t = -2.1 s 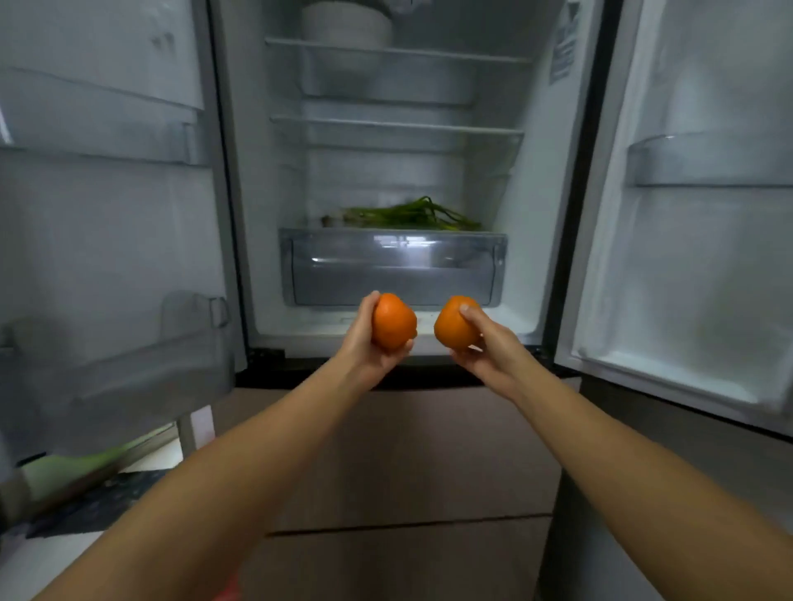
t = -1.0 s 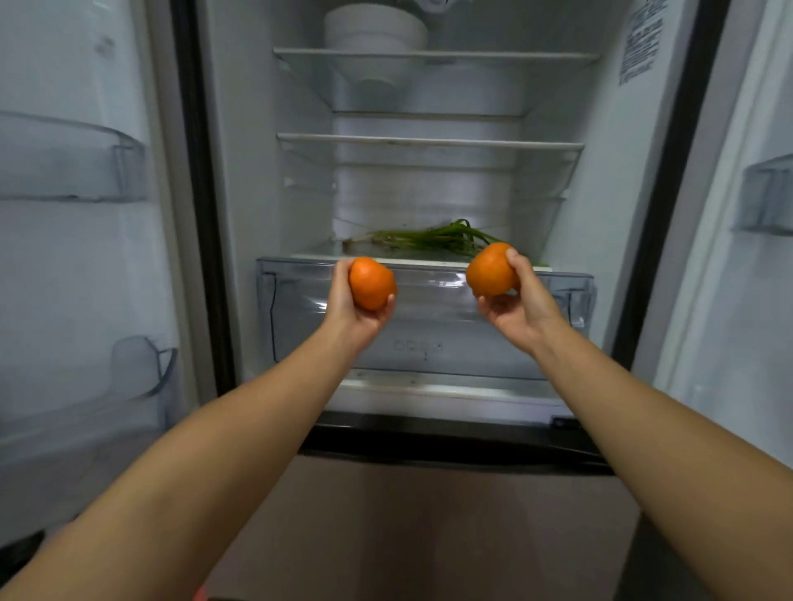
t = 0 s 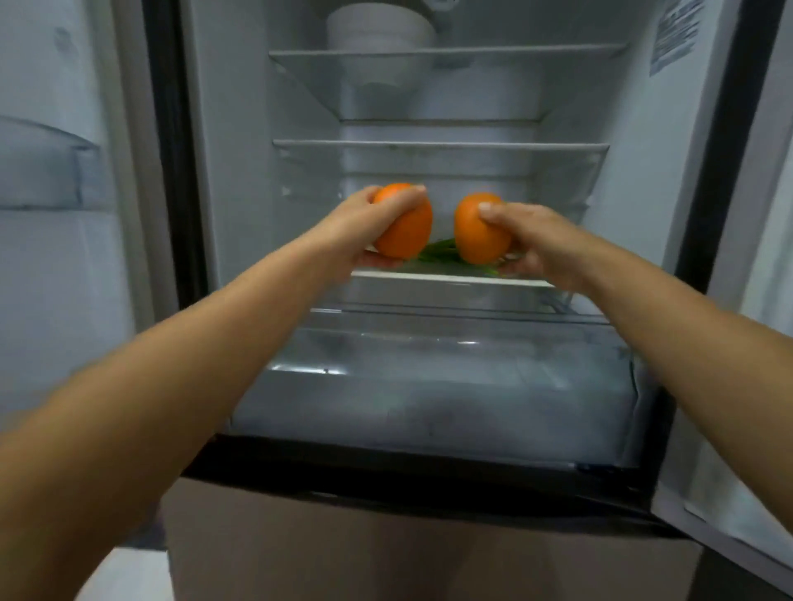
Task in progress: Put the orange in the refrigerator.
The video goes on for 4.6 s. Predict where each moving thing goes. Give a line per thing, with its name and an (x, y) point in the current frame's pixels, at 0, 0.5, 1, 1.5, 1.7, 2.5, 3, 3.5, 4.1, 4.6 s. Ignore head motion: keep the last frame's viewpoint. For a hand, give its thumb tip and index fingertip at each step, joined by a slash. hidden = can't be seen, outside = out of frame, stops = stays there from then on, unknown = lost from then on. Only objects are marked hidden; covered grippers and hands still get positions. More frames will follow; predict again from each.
orange: (401, 221) (404, 345) (407, 342) (415, 342) hidden hidden hidden hidden hidden hidden
orange: (482, 228) (454, 341) (446, 340) (454, 345) hidden hidden hidden hidden hidden hidden
left hand: (422, 187)/(413, 199) (418, 348)/(418, 332) (414, 347)/(416, 319) (370, 284)/(358, 285) (317, 365)/(305, 368) unknown
right hand: (475, 207)/(468, 217) (441, 343)/(443, 329) (435, 342)/(436, 319) (410, 279)/(406, 269) (371, 356)/(363, 330) unknown

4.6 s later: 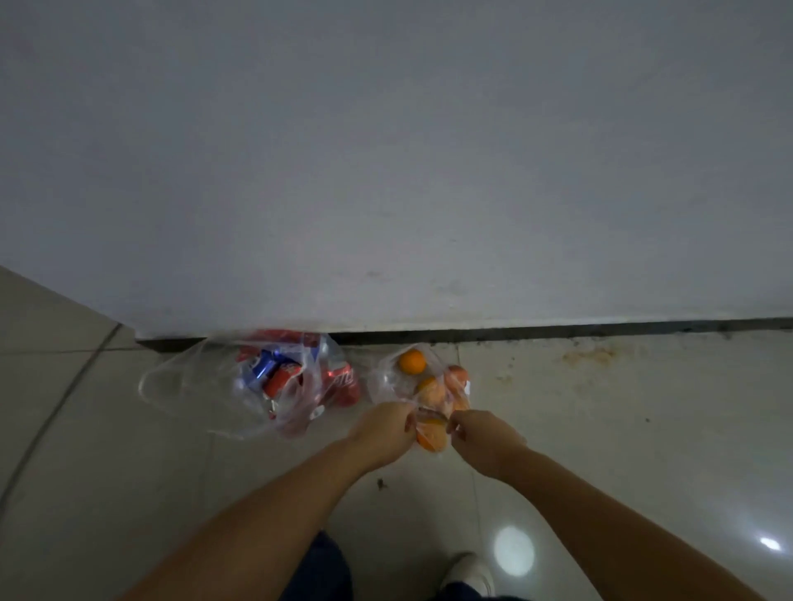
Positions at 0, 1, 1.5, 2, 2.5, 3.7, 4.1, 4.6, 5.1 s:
orange: (413, 362) (418, 356) (414, 366) (414, 370) (512, 334) hidden hidden hidden hidden
orange: (430, 392) (430, 392) (438, 385) (449, 375) (739, 442) hidden hidden hidden hidden
left hand: (419, 420)/(417, 435) (408, 371)/(422, 350) (414, 378)/(418, 349) (437, 379)/(418, 354) (561, 370)/(534, 300) unknown
right hand: (451, 425)/(446, 423) (434, 387)/(431, 374) (428, 405)/(423, 377) (432, 384)/(452, 351) (695, 434)/(731, 380) unknown

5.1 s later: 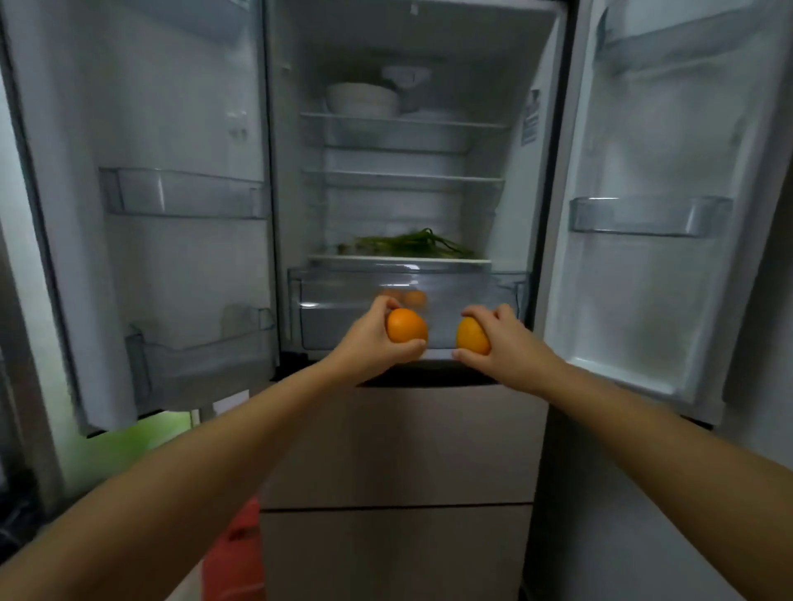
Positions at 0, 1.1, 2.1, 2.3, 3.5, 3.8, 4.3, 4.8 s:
orange: (406, 327) (346, 315) (362, 296) (362, 296) hidden hidden hidden hidden
orange: (473, 335) (379, 308) (390, 298) (390, 298) hidden hidden hidden hidden
left hand: (426, 342)/(406, 309) (358, 303)/(358, 304) (351, 237)/(351, 234) (326, 259)/(327, 253) unknown
right hand: (448, 350)/(460, 308) (378, 317)/(367, 306) (371, 250)/(367, 252) (352, 263)/(346, 263) unknown

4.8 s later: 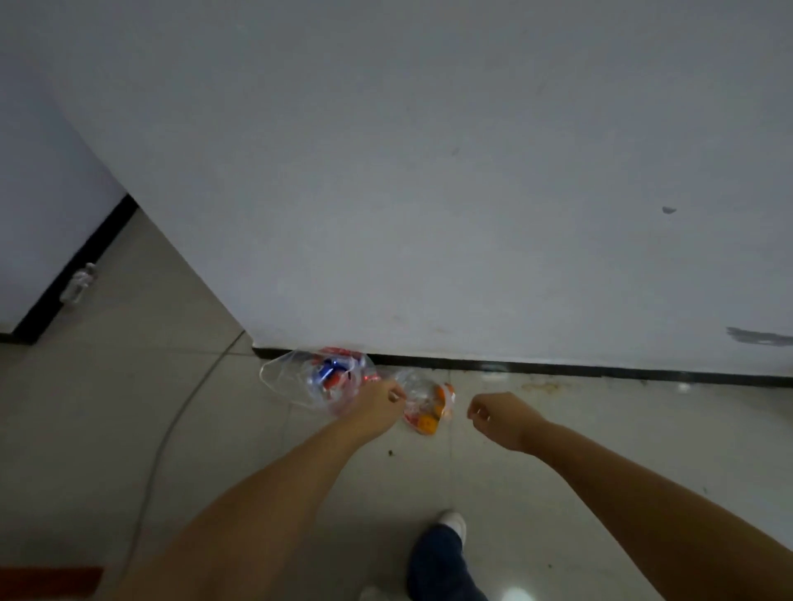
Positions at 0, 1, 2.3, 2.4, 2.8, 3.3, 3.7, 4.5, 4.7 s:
orange: (426, 424) (429, 427) (422, 353) (430, 337) (530, 390) hidden hidden hidden hidden
orange: (439, 408) (443, 411) (478, 361) (492, 349) (613, 484) hidden hidden hidden hidden
left hand: (401, 403)/(408, 402) (435, 418)/(434, 412) (425, 360)/(426, 342) (430, 349)/(436, 329) (519, 406)/(553, 384) unknown
right hand: (473, 413)/(470, 414) (440, 402)/(444, 397) (466, 361)/(485, 350) (477, 352)/(501, 340) (586, 476)/(651, 476) unknown

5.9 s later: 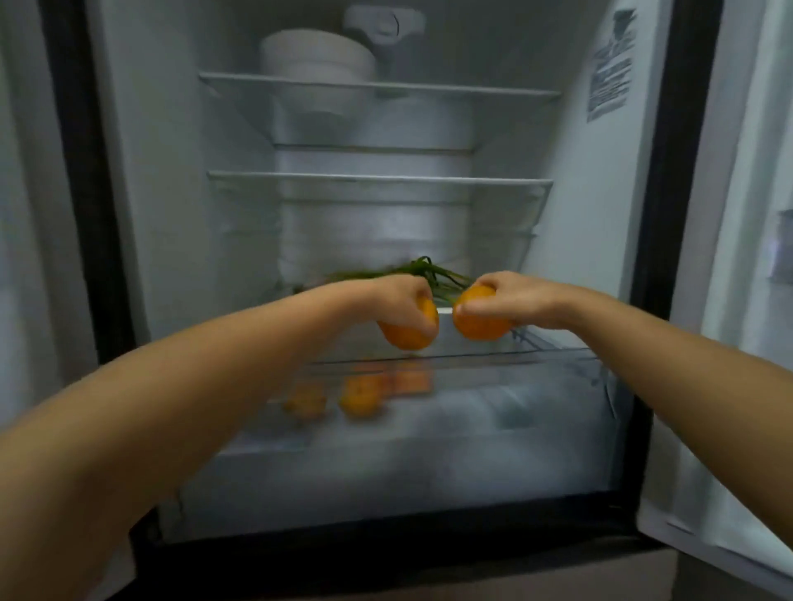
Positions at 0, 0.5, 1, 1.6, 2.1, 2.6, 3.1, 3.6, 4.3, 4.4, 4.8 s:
orange: (409, 322) (408, 397) (407, 397) (409, 396) (409, 396) hidden hidden hidden hidden hidden hidden
orange: (481, 312) (457, 381) (460, 394) (460, 394) hidden hidden hidden hidden hidden hidden hidden
left hand: (435, 328)/(431, 300) (422, 401)/(426, 381) (425, 394)/(426, 367) (408, 290)/(406, 292) (337, 489)/(341, 461) unknown
right hand: (454, 313)/(461, 308) (440, 399)/(436, 379) (427, 383)/(429, 369) (456, 307)/(457, 301) (486, 443)/(471, 426) unknown

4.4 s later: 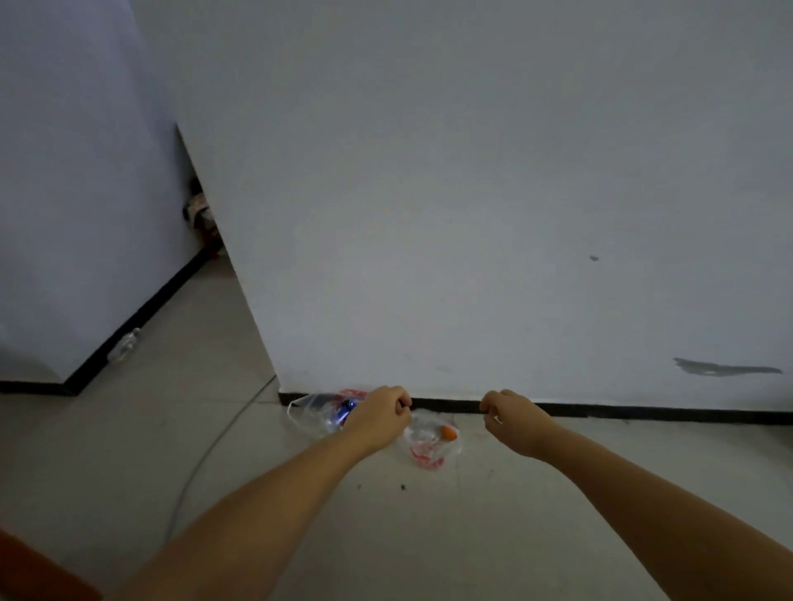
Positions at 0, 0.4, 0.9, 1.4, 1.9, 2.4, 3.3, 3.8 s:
orange: (447, 434) (447, 434) (447, 434) (452, 434) (455, 441) (443, 422) (497, 331) (676, 574)
left hand: (408, 408)/(410, 407) (423, 365)/(425, 367) (434, 410)/(435, 415) (449, 427)/(455, 423) (452, 441)/(461, 429) (447, 422)/(450, 409) (497, 331)/(505, 317) (654, 592)/(704, 562)
right hand: (484, 414)/(482, 408) (482, 372)/(481, 370) (454, 416)/(449, 414) (465, 438)/(459, 433) (469, 450)/(461, 438) (464, 429)/(457, 423) (533, 363)/(540, 365) outside

